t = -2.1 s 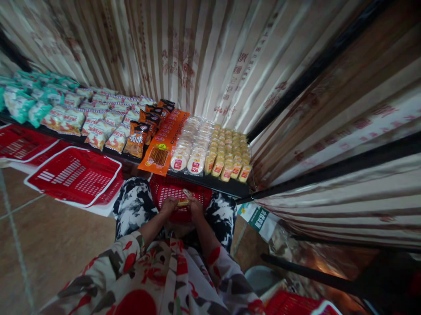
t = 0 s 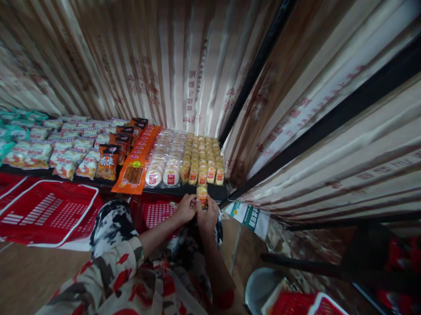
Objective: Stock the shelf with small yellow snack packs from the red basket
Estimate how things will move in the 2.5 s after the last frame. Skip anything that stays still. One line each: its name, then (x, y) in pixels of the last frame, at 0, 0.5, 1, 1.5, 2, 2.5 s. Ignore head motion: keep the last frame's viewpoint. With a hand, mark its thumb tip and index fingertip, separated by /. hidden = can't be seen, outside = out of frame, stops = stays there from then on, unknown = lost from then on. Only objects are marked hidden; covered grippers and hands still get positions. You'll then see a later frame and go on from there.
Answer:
small yellow snack pack: (202, 194) (210, 191) (213, 184) (211, 180) stops
left hand: (196, 204)/(200, 200) (201, 200)/(205, 193) (202, 197)/(207, 189) (201, 196)/(205, 188) (202, 196)/(206, 186) (200, 197)/(204, 191)
right hand: (199, 200)/(205, 194) (207, 194)/(215, 189) (209, 187)/(218, 182) (208, 183)/(217, 179) (209, 181)/(216, 180) (209, 187)/(210, 185)

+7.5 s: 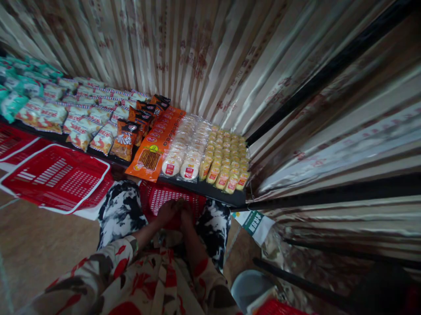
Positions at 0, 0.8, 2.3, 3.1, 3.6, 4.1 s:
small yellow snack pack: hidden (175, 204) (166, 208) (166, 207) (173, 204) (217, 200)
left hand: (178, 204)/(177, 205) (167, 203)/(172, 203) (160, 202)/(163, 206) (161, 202)/(167, 206) (174, 210)/(171, 208) (215, 203)/(212, 202)

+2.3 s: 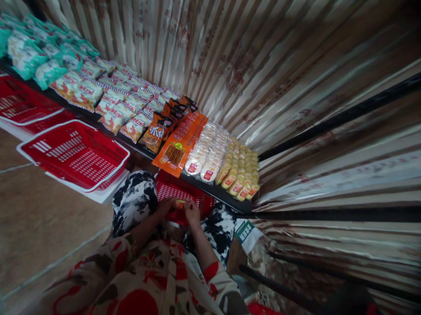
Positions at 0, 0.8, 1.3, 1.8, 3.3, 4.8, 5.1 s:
small yellow snack pack: (180, 204) (182, 203) (191, 201) (235, 204) (259, 191) (259, 188) (258, 187)
left hand: (176, 197)/(177, 202) (180, 197)/(182, 202) (194, 207)/(188, 205) (234, 207)/(231, 206) (241, 201)/(250, 196) stops

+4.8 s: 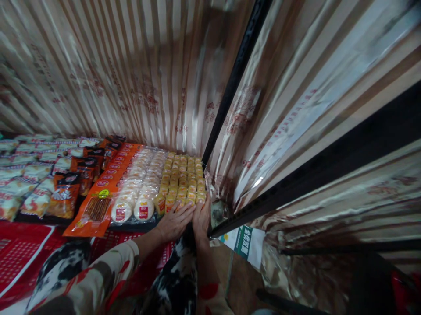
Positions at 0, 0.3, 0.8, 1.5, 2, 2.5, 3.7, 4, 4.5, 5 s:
left hand: (187, 226)/(195, 214) (187, 225)/(195, 214) (185, 230)/(192, 216) (184, 235)/(191, 221) (185, 236)/(191, 221) (178, 235)/(185, 219) (180, 229)/(182, 211) (182, 228)/(183, 211) (182, 228)/(183, 210) (177, 230)/(180, 212)
right hand: (202, 201)/(207, 192) (201, 202)/(206, 192) (201, 202)/(205, 192) (195, 201)/(205, 193) (187, 201)/(205, 194) stops

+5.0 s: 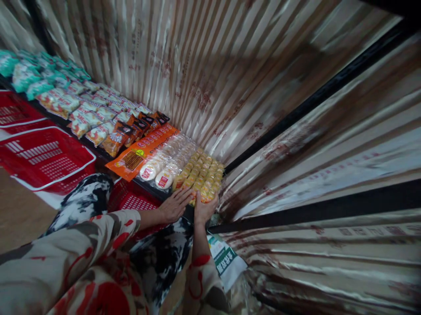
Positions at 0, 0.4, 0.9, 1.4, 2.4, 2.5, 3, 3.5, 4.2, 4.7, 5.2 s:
left hand: (184, 209)/(194, 197) (184, 208)/(193, 194) (179, 199)/(183, 184) (180, 195)/(184, 181) (195, 194)/(199, 183) (195, 194)/(199, 183) (196, 194)/(199, 183) (195, 194)/(199, 183) (195, 194)/(199, 183) (195, 194)/(199, 184) (203, 183)/(206, 174)
right hand: (200, 192)/(217, 193) (200, 192)/(217, 192) (200, 192)/(217, 193) (200, 192)/(217, 192) (201, 192)/(217, 192) (201, 192)/(218, 192) (209, 195)/(220, 193) (206, 188)/(215, 185) (205, 191)/(216, 188) (201, 192)/(211, 188) (202, 192)/(210, 188)

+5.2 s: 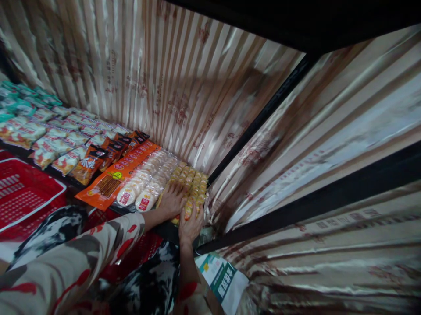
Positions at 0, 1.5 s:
right hand: (185, 209)/(194, 203) (189, 187)/(197, 183)

